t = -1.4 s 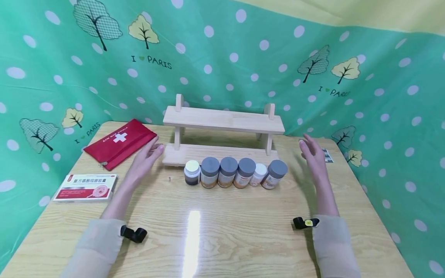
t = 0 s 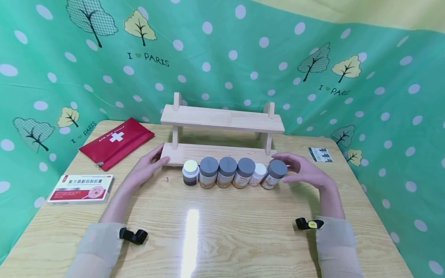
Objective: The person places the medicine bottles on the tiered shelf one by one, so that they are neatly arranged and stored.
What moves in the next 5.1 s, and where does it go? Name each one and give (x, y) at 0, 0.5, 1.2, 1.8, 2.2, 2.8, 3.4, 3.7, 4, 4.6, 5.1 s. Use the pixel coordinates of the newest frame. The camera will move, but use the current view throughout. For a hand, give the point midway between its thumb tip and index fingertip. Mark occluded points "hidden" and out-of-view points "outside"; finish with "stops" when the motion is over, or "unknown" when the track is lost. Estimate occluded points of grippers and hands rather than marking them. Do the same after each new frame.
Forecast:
gray-capped medicine bottle: (274, 175) (274, 174) (283, 169) (285, 143) (275, 127) (251, 102) (220, 92) (210, 92) (202, 96) (199, 100) (199, 101)
right hand: (276, 168) (273, 172) (285, 167) (286, 137) (275, 120) (250, 92) (215, 81) (205, 82) (197, 86) (193, 91) (194, 91)

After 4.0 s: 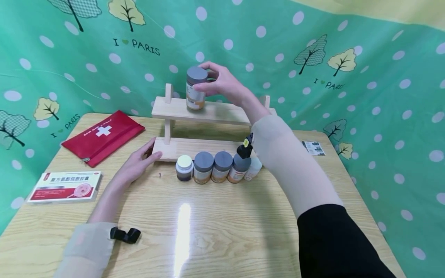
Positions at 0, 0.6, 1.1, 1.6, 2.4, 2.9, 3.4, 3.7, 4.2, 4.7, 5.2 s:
right hand: (191, 78) (187, 82) (187, 83) (200, 83) (240, 105) (253, 136) (254, 156) (253, 160) (251, 164) (250, 165) (254, 161)

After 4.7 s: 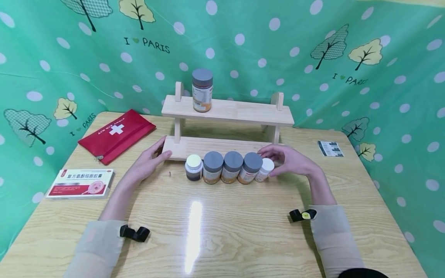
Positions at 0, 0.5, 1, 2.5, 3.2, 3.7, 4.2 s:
small white medicine bottle: (265, 170) (267, 168) (273, 161) (248, 100) (234, 97) stops
right hand: (262, 165) (265, 162) (273, 156) (246, 91) (230, 88) (228, 90) (228, 91)

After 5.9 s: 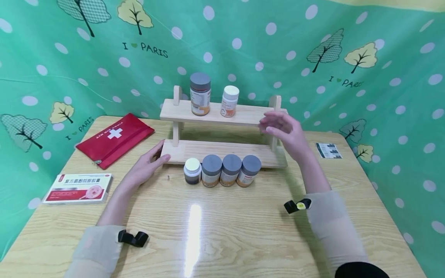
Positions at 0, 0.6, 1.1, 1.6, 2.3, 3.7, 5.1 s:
gray-capped medicine bottle: (248, 171) (248, 171) (248, 171) (248, 171) (248, 170) (271, 112) (261, 100)
right hand: (263, 120) (262, 142) (255, 154) (250, 164) (246, 167) (272, 98) (261, 87)

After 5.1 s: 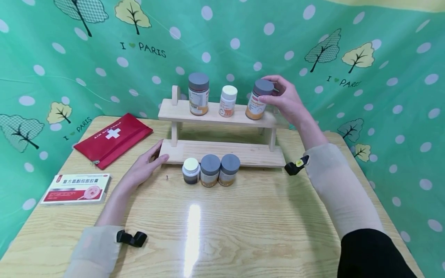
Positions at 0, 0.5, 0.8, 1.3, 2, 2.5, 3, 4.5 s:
right hand: (259, 87) (258, 88) (258, 88) (258, 88) (279, 104) (265, 128) (243, 143) (226, 166)

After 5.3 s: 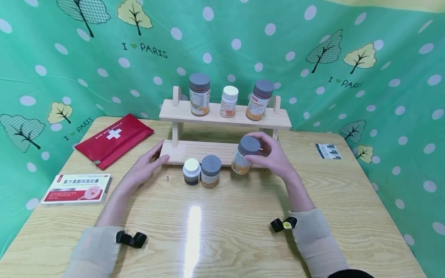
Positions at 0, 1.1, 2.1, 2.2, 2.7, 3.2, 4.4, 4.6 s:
gray-capped medicine bottle: (245, 155) (253, 142) stops
right hand: (244, 147) (253, 133) (253, 134) (254, 133) (270, 116) (236, 124) (203, 164) (203, 167)

